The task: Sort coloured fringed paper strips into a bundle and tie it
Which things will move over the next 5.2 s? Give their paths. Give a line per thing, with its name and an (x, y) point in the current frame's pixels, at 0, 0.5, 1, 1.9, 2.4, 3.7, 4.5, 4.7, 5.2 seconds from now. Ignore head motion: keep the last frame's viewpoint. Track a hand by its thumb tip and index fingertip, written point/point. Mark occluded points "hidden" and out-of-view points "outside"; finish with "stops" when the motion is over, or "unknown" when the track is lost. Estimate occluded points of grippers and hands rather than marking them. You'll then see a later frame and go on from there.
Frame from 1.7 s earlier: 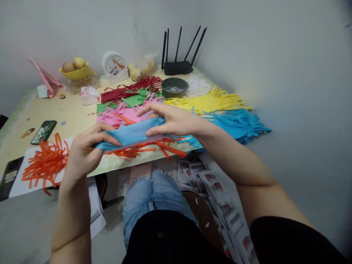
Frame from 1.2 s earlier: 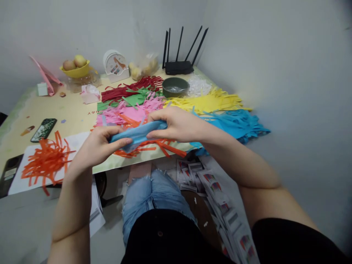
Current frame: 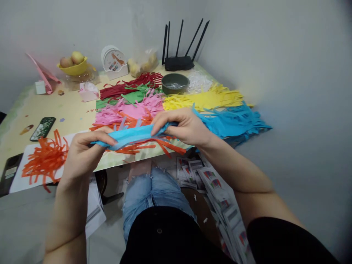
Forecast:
blue fringed paper sheet: (132, 136) (138, 128) (138, 131) (137, 130) (135, 131) (136, 138) (116, 119) (124, 130) (123, 129)
left hand: (115, 143)/(115, 148) (122, 140)/(114, 145) (134, 135)/(128, 140) (123, 136)/(114, 147) (123, 136)/(124, 129) (130, 140)/(136, 137) (101, 111)/(102, 116) (109, 118)/(110, 123) (112, 120)/(110, 124)
right hand: (158, 130)/(151, 137) (153, 124)/(145, 118) (149, 129)/(145, 127) (148, 130)/(140, 123) (149, 129)/(142, 128) (138, 140)/(139, 142) (151, 78)/(149, 83) (169, 77)/(170, 78) (170, 82)/(171, 81)

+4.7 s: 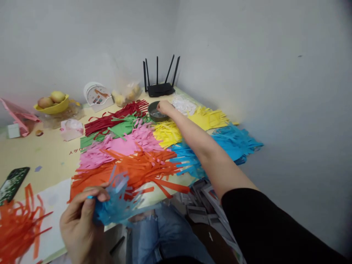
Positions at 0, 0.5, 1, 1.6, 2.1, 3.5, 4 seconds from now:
blue fringed paper sheet: (113, 205) (113, 194) (123, 178) (119, 206) (122, 219) hidden hidden
blue fringed paper sheet: hidden hidden hidden hidden hidden (216, 146) (219, 140)
small clear tie: hidden hidden (130, 165) (119, 191) (112, 205) hidden hidden
left hand: (91, 194)/(93, 197) (96, 187)/(94, 189) (125, 169)/(125, 167) (117, 195)/(116, 193) (117, 209)/(110, 202) (136, 174)/(138, 167) (237, 155)/(231, 150)
right hand: (156, 108)/(157, 108) (158, 112)/(158, 110) (133, 171)/(133, 167) (118, 200)/(121, 190) (110, 214)/(111, 204) (235, 155)/(225, 151) (241, 149)/(234, 148)

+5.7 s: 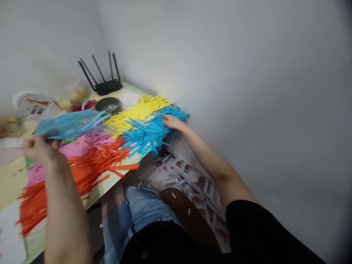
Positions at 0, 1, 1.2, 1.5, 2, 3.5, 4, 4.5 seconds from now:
blue fringed paper sheet: hidden (62, 173) (67, 173) (62, 182) (63, 193) (68, 187) (66, 190) (68, 190)
right hand: (165, 121)/(162, 118) (57, 179)/(61, 180) (60, 183)/(67, 178) (56, 181)/(62, 176) (73, 183)/(64, 192) (68, 186)/(63, 181) (64, 190)/(61, 190) (67, 188)/(65, 185)

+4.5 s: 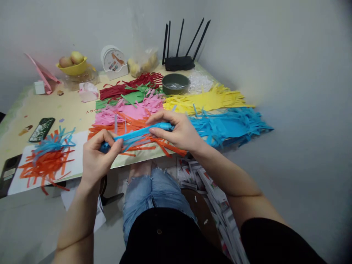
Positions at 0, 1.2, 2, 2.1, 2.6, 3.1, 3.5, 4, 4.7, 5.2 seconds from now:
blue fringed paper sheet: (135, 135) (142, 142) (134, 130) (133, 127) (114, 124) (128, 127) (131, 122) (130, 133) (134, 148) (134, 151)
small clear tie: hidden hidden hidden hidden hidden hidden (143, 100) (132, 121) (127, 139) (125, 141)
left hand: (121, 141)/(115, 149) (138, 144)/(140, 143) (133, 128)/(135, 123) (133, 121)/(135, 118) (103, 94)/(105, 101) (120, 105)/(118, 107) (130, 107)/(130, 109) (130, 124)/(131, 125) (128, 142)/(125, 143) (124, 146)/(123, 147)
right hand: (149, 131)/(146, 128) (154, 141)/(145, 147) (139, 127)/(135, 128) (136, 119)/(133, 118) (170, 71)/(170, 73) (170, 82)/(172, 80) (144, 100)/(144, 100) (133, 124)/(133, 122) (126, 139)/(127, 139) (125, 141)/(125, 144)

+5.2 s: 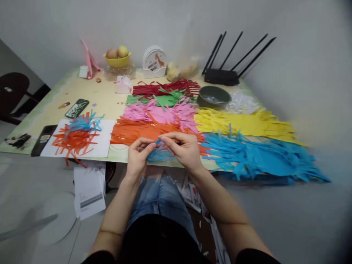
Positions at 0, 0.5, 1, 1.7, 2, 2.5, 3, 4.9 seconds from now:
blue fringed paper sheet: (158, 150) (82, 117) stops
dark red fringed paper sheet: hidden hidden (160, 86) (160, 86) (162, 84) (163, 84) (164, 83) (100, 34)
left hand: (158, 143)/(152, 143) (85, 111)/(82, 105) (124, 108)/(122, 110) (158, 92)/(156, 90) (154, 90)/(149, 91) (163, 91)/(161, 89) (163, 86)/(161, 88) (90, 6)/outside
right hand: (160, 139)/(157, 141) (158, 119)/(154, 118) (167, 89)/(167, 83) (170, 85)/(170, 81) (180, 81)/(181, 80) (167, 91)/(169, 88) (167, 87)/(170, 86) unknown

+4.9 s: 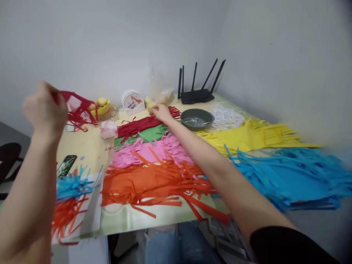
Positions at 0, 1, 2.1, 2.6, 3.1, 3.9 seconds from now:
dark red fringed paper sheet: (76, 108) (148, 204) (156, 198) (158, 207) (160, 211) (161, 206)
left hand: (58, 99)/(53, 94) (115, 238)/(124, 203) (139, 231)/(133, 220) (133, 237)/(136, 223) (140, 249)/(130, 261) (143, 237)/(144, 221)

